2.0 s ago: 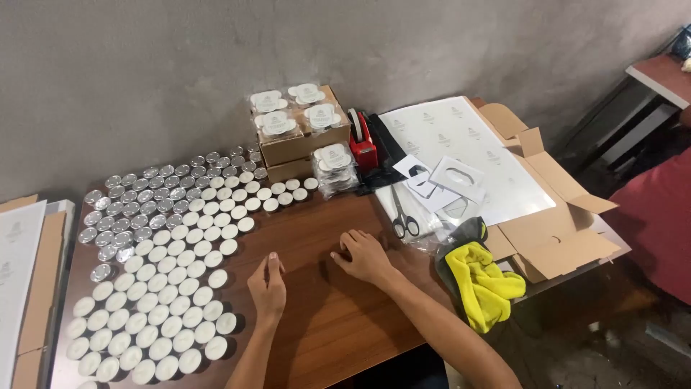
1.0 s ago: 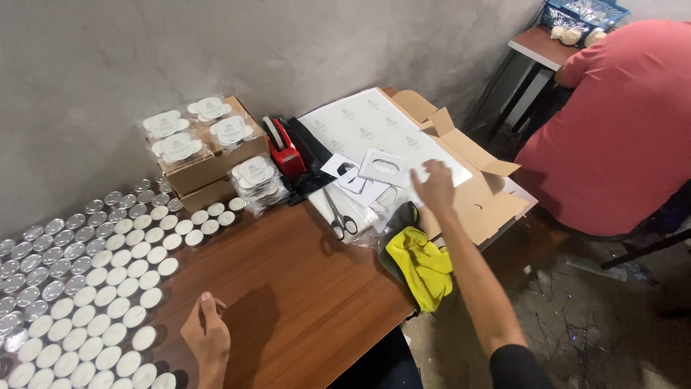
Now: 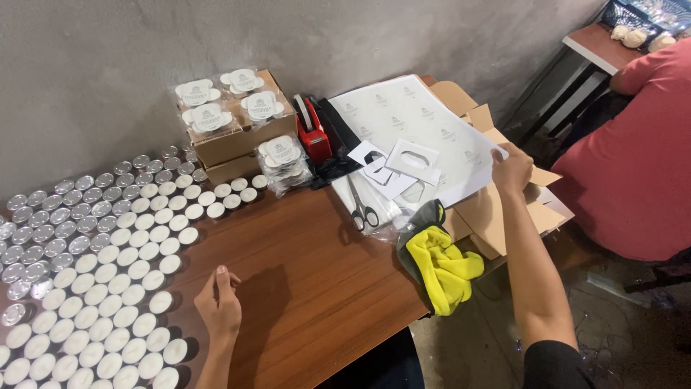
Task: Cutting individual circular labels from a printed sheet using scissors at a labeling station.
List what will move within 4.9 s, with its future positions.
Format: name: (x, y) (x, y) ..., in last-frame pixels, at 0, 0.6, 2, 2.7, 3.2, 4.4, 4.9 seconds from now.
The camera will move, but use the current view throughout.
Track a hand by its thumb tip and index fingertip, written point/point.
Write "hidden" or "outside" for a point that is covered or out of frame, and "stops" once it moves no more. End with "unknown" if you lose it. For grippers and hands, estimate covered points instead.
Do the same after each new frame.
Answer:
printed label sheet: (419, 135) (421, 104) (317, 137) (246, 188) (243, 191) (244, 182) (241, 182)
black-handled scissors: (360, 206) (360, 206) (360, 206) (360, 206) (360, 206) (407, 223) (342, 341)
left hand: (220, 269)/(239, 287) (218, 269)/(239, 285) (242, 294)/(249, 246) (235, 277)/(227, 258) (228, 273)/(223, 260) (236, 272)/(232, 254) (236, 270)/(225, 254)
right hand: (497, 151)/(496, 150) (514, 106)/(510, 109) (428, 196)/(434, 196) (375, 248)/(382, 248) (382, 220)/(388, 212) (402, 225)/(409, 233) (342, 366)/(350, 357)

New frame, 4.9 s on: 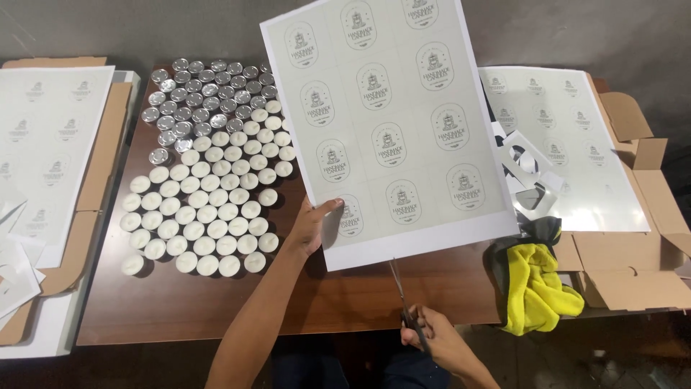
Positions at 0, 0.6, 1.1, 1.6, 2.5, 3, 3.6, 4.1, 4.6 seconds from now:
printed label sheet: (383, 121) (391, 123) (385, 121) (384, 120) (393, 128) (399, 131) (414, 139) (406, 136) (405, 130)
black-handled scissors: (407, 308) (401, 292) (399, 294) (400, 291) (401, 286) (401, 283) (404, 281) (400, 274) (397, 259)
left hand: (341, 201)/(333, 182) (345, 206)/(340, 185) (342, 204)/(335, 185) (343, 206)/(339, 185) (350, 211)/(346, 192) (354, 214)/(348, 193) (362, 220)/(361, 199) (357, 216)/(355, 196) (359, 210)/(351, 189)
right hand: (398, 329)/(407, 325) (390, 311)/(402, 309) (388, 315)/(400, 311) (388, 311)/(406, 314) (390, 305)/(406, 311) (389, 302)/(404, 307) (388, 295)/(397, 312) (385, 288)/(394, 306) (375, 265)/(391, 280)

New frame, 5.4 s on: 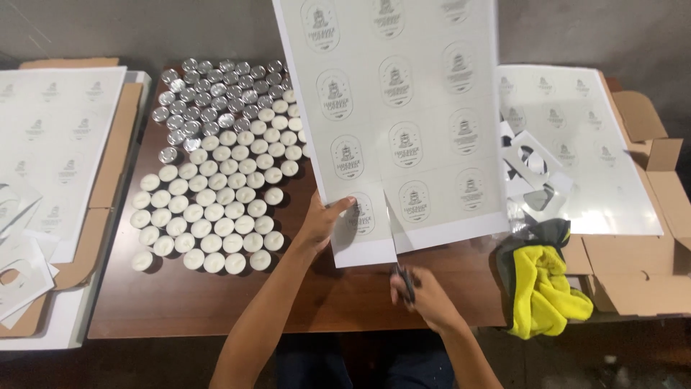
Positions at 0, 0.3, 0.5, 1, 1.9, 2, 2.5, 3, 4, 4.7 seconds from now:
printed label sheet: (401, 113) (401, 120) (410, 128) (421, 135) (426, 137) (427, 138) (432, 138) (424, 158) (424, 166) (425, 165)
black-handled scissors: (398, 265) (425, 278) (412, 254) (404, 236) (402, 235) (403, 236) (408, 245) (404, 238) (432, 226) (427, 221)
left hand: (354, 199)/(348, 179) (357, 200)/(350, 178) (363, 203)/(355, 182) (369, 209)/(365, 188) (370, 212)/(369, 192) (369, 212)/(369, 193) (369, 215)/(368, 191) (372, 217)/(373, 195) (372, 219)/(366, 196) (369, 220)/(365, 192)
right hand: (391, 276)/(395, 289) (419, 299)/(427, 304) (402, 271)/(408, 277) (392, 248)/(403, 259) (391, 245)/(399, 255) (393, 247)/(396, 255) (401, 260)/(403, 267) (392, 249)/(406, 263) (436, 247)/(449, 247) (435, 240)/(447, 237)

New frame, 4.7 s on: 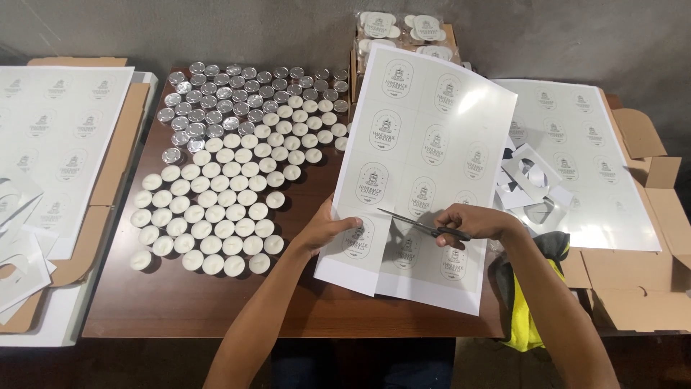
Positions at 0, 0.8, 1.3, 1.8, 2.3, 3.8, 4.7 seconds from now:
black-handled scissors: (425, 228) (423, 227) (424, 226) (424, 228) (416, 226) (419, 214) (408, 208)
left hand: (367, 225)/(365, 198) (367, 225)/(364, 199) (368, 224)/(365, 201) (369, 225)/(366, 201) (369, 226)/(366, 201) (369, 229)/(366, 220) (374, 234)/(371, 226)
right hand: (433, 248)/(445, 245) (432, 251)/(445, 246) (431, 252)/(444, 246) (432, 253)/(444, 248) (425, 250)/(434, 247) (426, 241)/(436, 235) (418, 236)/(434, 226)

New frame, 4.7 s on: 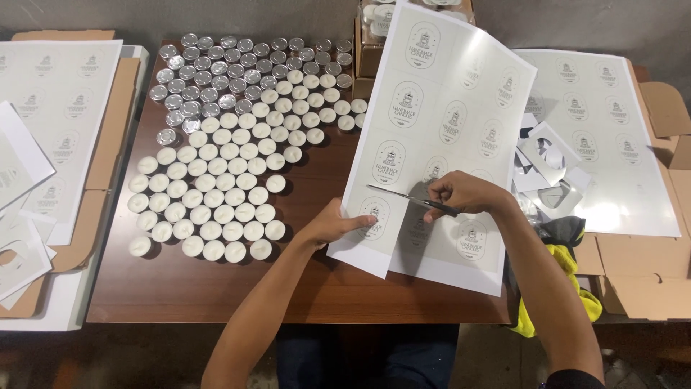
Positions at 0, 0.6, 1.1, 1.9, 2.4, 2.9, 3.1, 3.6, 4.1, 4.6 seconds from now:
printed label sheet: (441, 146) (443, 150) (447, 157) (458, 167) (458, 167) (444, 170) (458, 166) (565, 130) (649, 171) (601, 172)
black-handled scissors: (417, 200) (409, 200) (404, 200) (434, 199) (436, 228) (449, 235) stops
left hand: (379, 221)/(376, 212) (379, 223)/(377, 215) (383, 227)/(382, 220) (366, 205)/(366, 196) (365, 204)/(365, 193) (367, 204)/(365, 192) (367, 205)/(365, 192) (359, 200)/(362, 190) stops
right hand: (425, 222)/(443, 212) (417, 220)/(434, 208) (405, 222)/(423, 212) (440, 219)/(448, 211) (440, 244)/(450, 233) (506, 206)/(523, 203) (533, 189)/(542, 185) (680, 144)/outside outside outside

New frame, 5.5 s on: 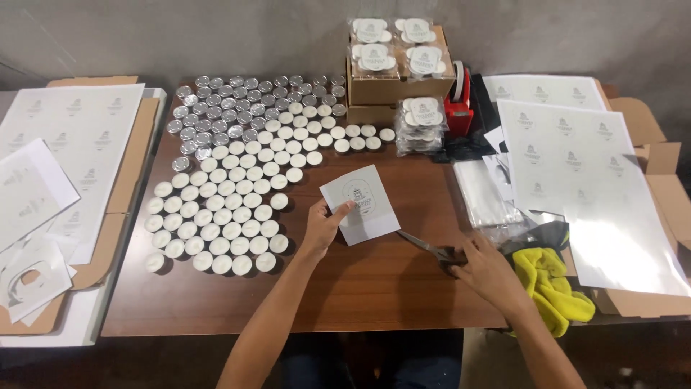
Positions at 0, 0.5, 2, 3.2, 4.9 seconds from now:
black-handled scissors: (436, 252) (446, 245) (364, 225) (369, 220) (375, 218)
single cut-out label piece: (361, 205) (338, 182) (342, 183) (353, 190) (358, 193)
left hand: (358, 200)/(354, 203) (334, 188)/(323, 179) (343, 198)/(333, 188) (359, 207)/(350, 197) (300, 226)/(328, 192)
right hand: (451, 268)/(461, 249) (453, 256)/(453, 254) (357, 237)/(368, 243) (354, 238)/(366, 245) (360, 237)/(372, 244)

